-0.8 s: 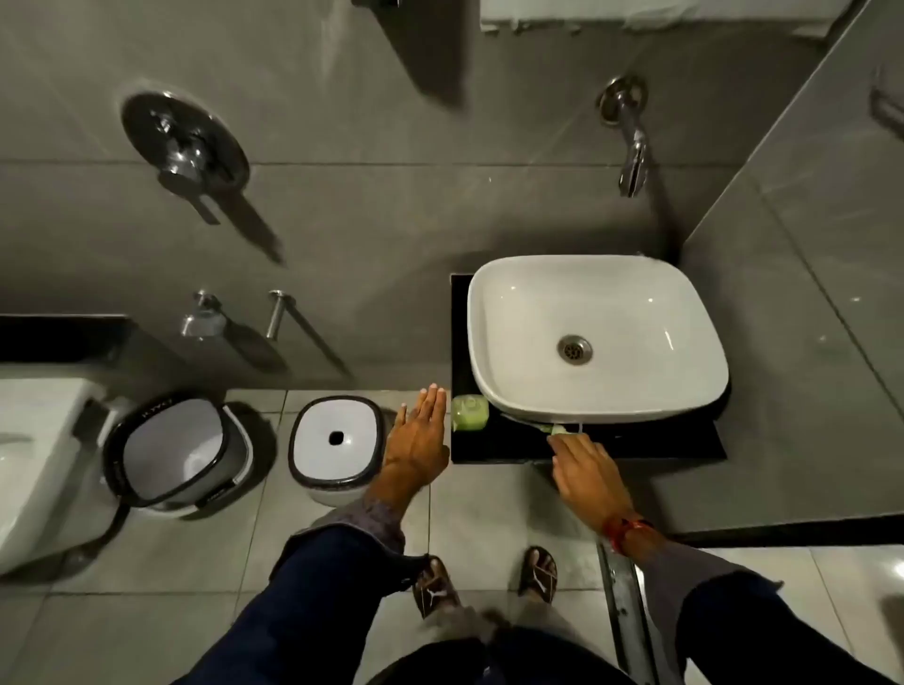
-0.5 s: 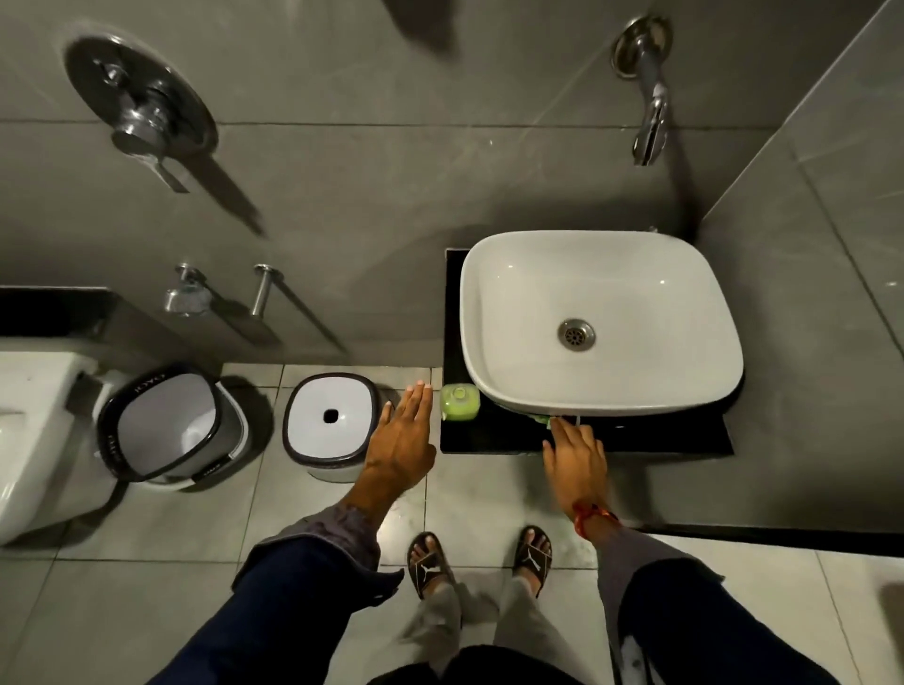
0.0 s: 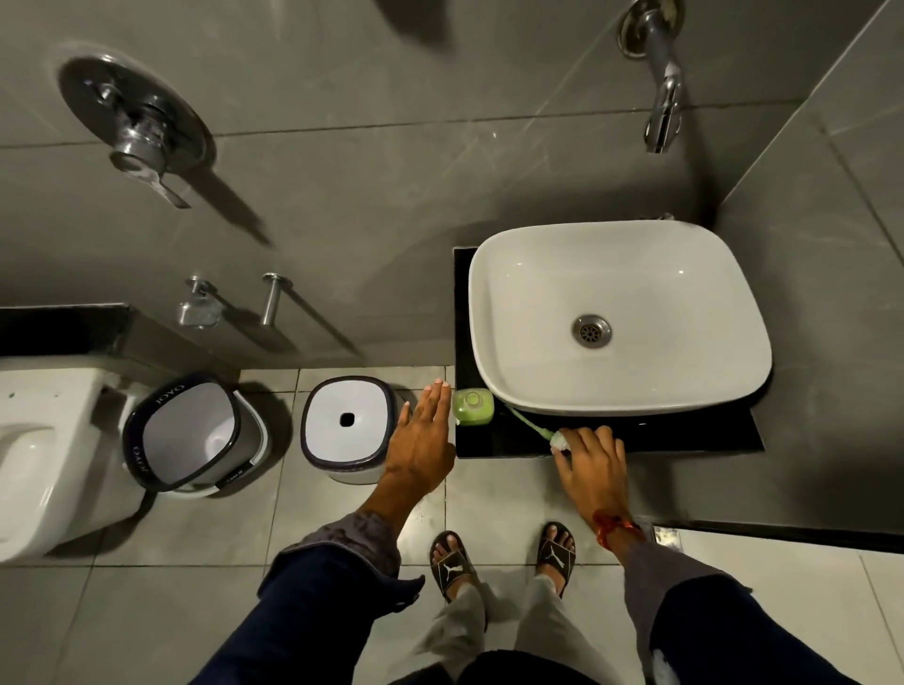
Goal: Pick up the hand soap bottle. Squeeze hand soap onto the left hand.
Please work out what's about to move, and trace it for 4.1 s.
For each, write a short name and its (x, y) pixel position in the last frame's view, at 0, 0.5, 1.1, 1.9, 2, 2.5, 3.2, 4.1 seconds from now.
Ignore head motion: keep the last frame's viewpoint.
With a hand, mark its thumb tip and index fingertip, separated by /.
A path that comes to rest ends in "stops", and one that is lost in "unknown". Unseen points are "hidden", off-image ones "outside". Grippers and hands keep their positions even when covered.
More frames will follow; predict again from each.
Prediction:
soap pump top with tube: (557, 439) (521, 418) (476, 398) (467, 396) stops
left hand: (443, 443)/(441, 381) (461, 438)/(448, 382) (463, 437)/(449, 383) (458, 441)/(451, 384) (457, 442)/(451, 386) (457, 443)/(451, 386) (460, 442)/(450, 385) (468, 442)/(454, 393)
right hand: (562, 455)/(568, 441) (521, 423)/(534, 408) (473, 402)/(487, 393) (463, 399)/(484, 387) (459, 398)/(485, 388) (455, 400)/(488, 391) (459, 406)/(471, 384) (456, 403)/(480, 398)

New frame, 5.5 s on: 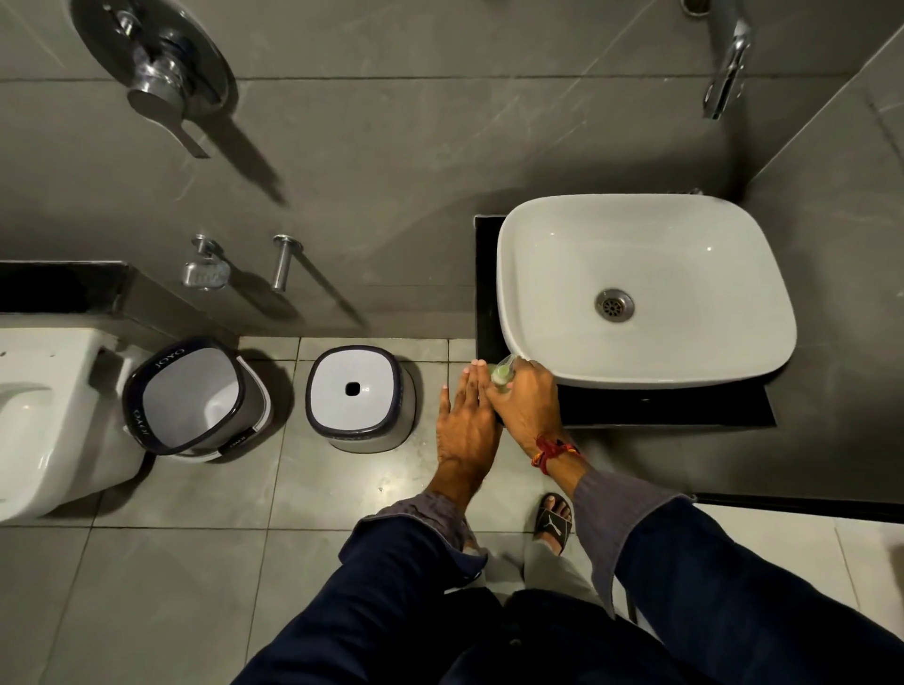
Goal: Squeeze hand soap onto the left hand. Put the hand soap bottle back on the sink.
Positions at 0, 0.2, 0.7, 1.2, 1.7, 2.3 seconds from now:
left hand: (500, 411)/(481, 365) (498, 409)/(480, 364) (501, 413)/(479, 366) (494, 413)/(483, 366) (493, 408)/(477, 363) (478, 381)/(488, 408)
right hand: (486, 369)/(505, 376) (492, 372)/(509, 369) (508, 396)/(516, 352) (505, 404)/(515, 395) (517, 403)/(522, 385) (514, 406)/(510, 369)

